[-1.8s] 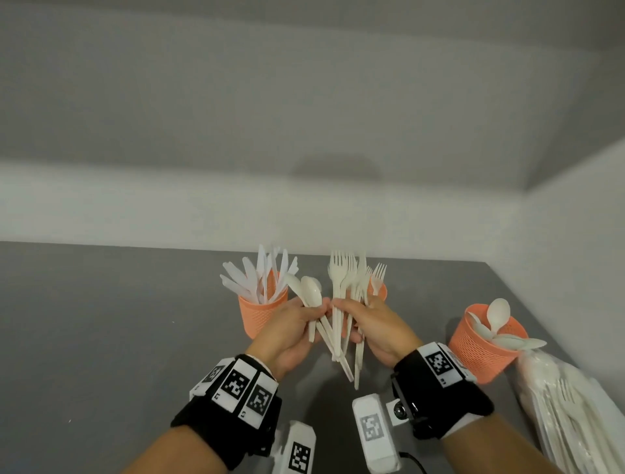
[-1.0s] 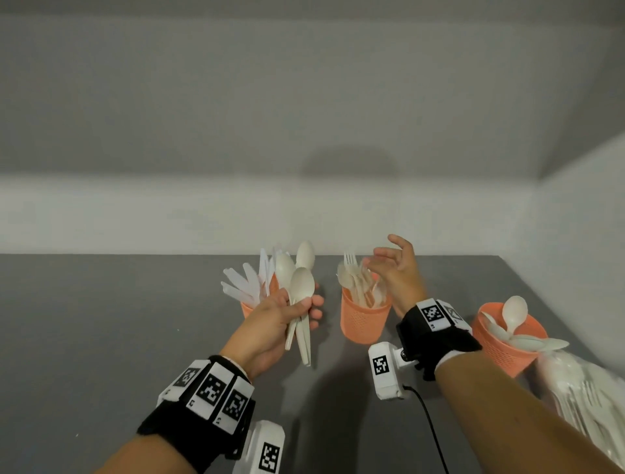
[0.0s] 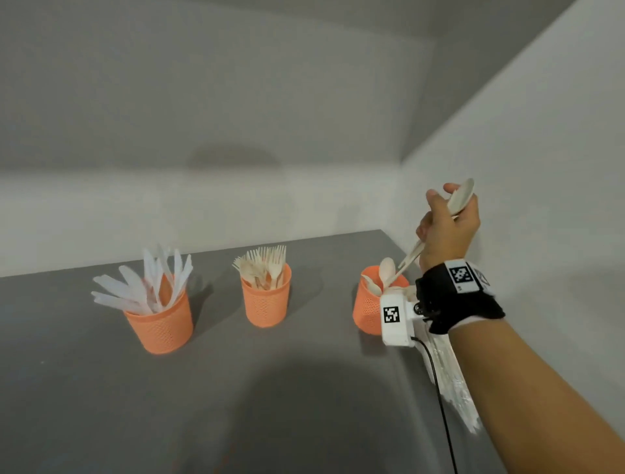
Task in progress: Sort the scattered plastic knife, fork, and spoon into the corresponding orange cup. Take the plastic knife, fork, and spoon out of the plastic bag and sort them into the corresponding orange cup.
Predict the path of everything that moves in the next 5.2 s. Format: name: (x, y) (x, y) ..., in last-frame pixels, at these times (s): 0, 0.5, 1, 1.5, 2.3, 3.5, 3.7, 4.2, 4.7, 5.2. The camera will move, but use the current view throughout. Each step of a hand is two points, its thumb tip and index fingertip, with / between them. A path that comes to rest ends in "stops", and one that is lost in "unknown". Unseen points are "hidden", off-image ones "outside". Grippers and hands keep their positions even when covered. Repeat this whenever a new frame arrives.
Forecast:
small bunch of white plastic spoons: (338, 279) (386, 278) hidden hidden hidden hidden hidden hidden hidden hidden
clear zip bag of plastic cutlery: (449, 371) (449, 371) (449, 371) hidden hidden outside outside (246, 451) (244, 472) (237, 462)

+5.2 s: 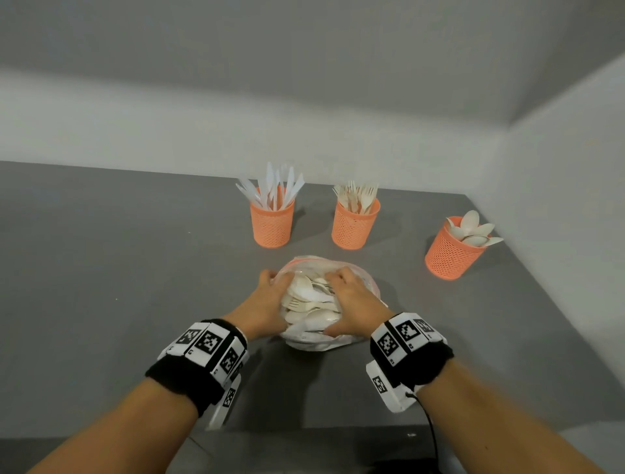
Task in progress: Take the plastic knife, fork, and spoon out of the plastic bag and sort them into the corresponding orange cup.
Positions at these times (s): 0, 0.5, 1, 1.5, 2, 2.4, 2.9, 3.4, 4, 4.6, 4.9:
clear zip bag of plastic cutlery: (320, 305) (315, 301) (313, 293) (319, 301) (326, 300) (311, 319) (302, 313) stops
large bunch of mixed white plastic cutlery: (311, 301) (311, 301) (310, 288) (326, 264) (351, 247) (367, 233) (341, 238) (290, 242) (254, 233) (224, 232) (218, 219)
few white plastic knives: hidden hidden hidden hidden hidden hidden hidden hidden (275, 215) (258, 217) (294, 198)
left hand: (295, 323)/(297, 277) (281, 313)/(292, 272) (272, 306)/(280, 268) (284, 289)/(296, 244) (328, 290)/(311, 251) (308, 295)/(315, 288) (356, 250)/(352, 230) (316, 243)/(324, 227) (279, 225)/(288, 217) (258, 229)/(266, 221) (249, 216)/(248, 213)
right hand: (324, 332)/(324, 279) (325, 323)/(325, 271) (314, 308)/(318, 280) (317, 290)/(324, 266) (333, 253)/(339, 234) (352, 222)/(360, 204) (328, 224)/(326, 209) (307, 200)/(295, 229) (282, 227)/(280, 229) (254, 238)/(250, 239) (290, 201)/(280, 200)

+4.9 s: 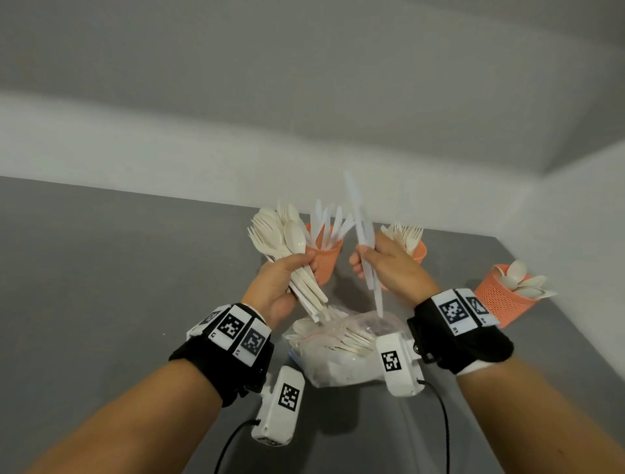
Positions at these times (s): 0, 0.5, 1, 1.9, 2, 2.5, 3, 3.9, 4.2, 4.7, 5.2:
large bunch of mixed white plastic cutlery: (291, 260) (294, 247) (303, 250) (284, 251) (288, 250) (299, 248) (338, 243) (339, 253) (347, 257) (325, 253) (325, 253)
few white plastic knives: (365, 242) (343, 201) (327, 236) (334, 226) (340, 217) hidden hidden hidden hidden hidden hidden
left hand: (314, 256)/(313, 253) (311, 237)/(316, 241) (321, 239)/(323, 244) (298, 238)/(303, 240) (303, 238)/(308, 241) (326, 240)/(327, 236) (364, 243)/(354, 235) (349, 241)/(352, 236) (365, 245)/(370, 242) (350, 243)/(349, 235) (352, 237)/(344, 232)
right hand: (359, 244)/(353, 243) (340, 208)/(332, 203) (340, 227)/(327, 215) (331, 213)/(329, 213) (336, 206)/(332, 206) (319, 266)/(315, 223) (337, 284)/(320, 251) (355, 244)/(335, 273) (356, 244)/(351, 306) (354, 251)/(355, 249) (363, 246)/(355, 242)

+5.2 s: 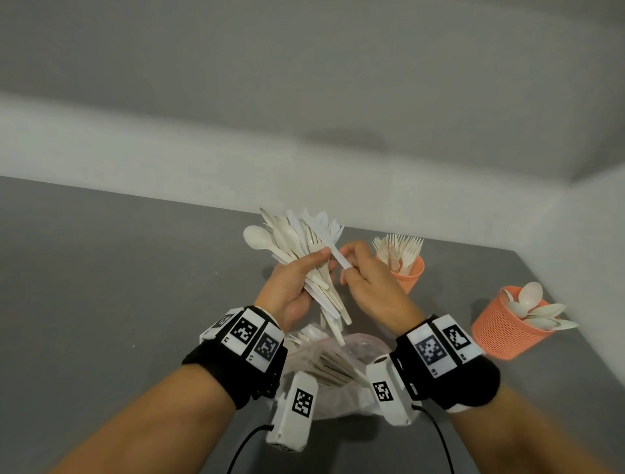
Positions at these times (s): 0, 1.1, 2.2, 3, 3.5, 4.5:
large bunch of mixed white plastic cutlery: (305, 269) (313, 261) (354, 272) (351, 265) (328, 272) (263, 266)
few white plastic knives: (327, 242) (345, 258) (379, 217) (369, 200) (413, 152) (355, 201)
left hand: (333, 253)/(329, 246) (345, 240)/(326, 239) (383, 306)/(391, 274) (376, 293)/(376, 263) (350, 293)/(349, 265) (289, 266)/(292, 253)
right hand: (344, 265)/(334, 259) (337, 273)/(346, 287) (373, 230)/(365, 224) (371, 231)/(367, 227) (402, 171)/(400, 181) (343, 206)/(338, 209)

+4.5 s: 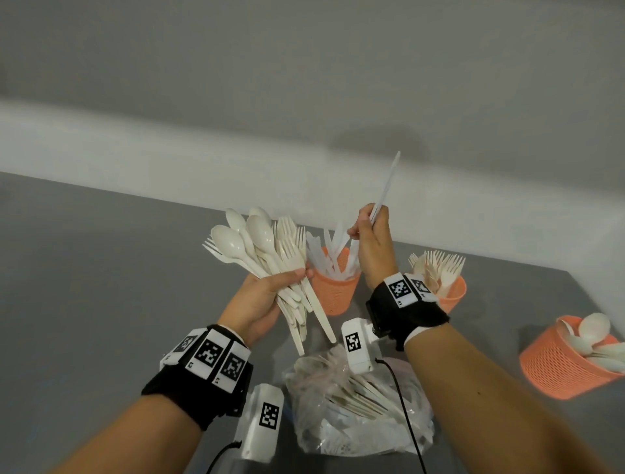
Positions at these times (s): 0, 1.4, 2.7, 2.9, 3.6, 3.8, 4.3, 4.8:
large bunch of mixed white plastic cutlery: (276, 272) (344, 267) (388, 285) (398, 285) (422, 296) (421, 293) (424, 289) (400, 280)
small bunch of white plastic forks: hidden hidden (445, 303) (468, 308) (483, 302) (472, 296) (475, 295) (509, 287)
left hand: (304, 272)/(308, 258) (373, 288)/(379, 259) (427, 295)/(435, 285) (436, 291)/(449, 289) (458, 314)/(473, 314) (451, 312)/(466, 297) (454, 303)/(471, 296) (427, 280)/(436, 290)
right hand: (365, 209)/(360, 212) (363, 262)/(354, 250) (430, 289)/(426, 280) (445, 281)/(431, 285) (440, 294)/(444, 294) (439, 287)/(432, 285) (442, 282)/(436, 280) (496, 266)/(479, 267)

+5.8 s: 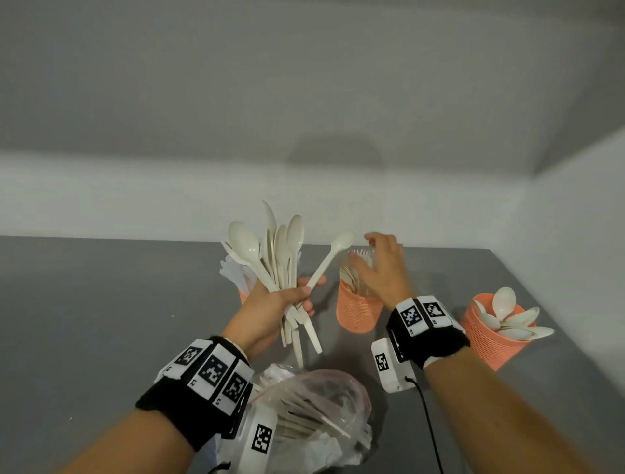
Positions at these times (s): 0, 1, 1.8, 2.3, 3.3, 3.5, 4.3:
large bunch of mixed white plastic cutlery: (282, 281) (362, 288) (360, 297) (328, 295) (408, 301) (446, 310) (571, 278)
single white plastic fork: hidden hidden (384, 283) (418, 248) hidden hidden hidden
left hand: (309, 292)/(315, 279) (390, 328)/(372, 288) (382, 313)/(388, 313) (349, 311)/(348, 304) (432, 327)/(426, 321) (471, 340)/(469, 333) (543, 355)/(481, 276)
right hand: (353, 251)/(362, 242) (352, 271)/(340, 272) (397, 265)/(401, 269) (445, 233)/(444, 236) (410, 277)/(374, 283) (420, 309)/(406, 295) (522, 273)/(538, 270)

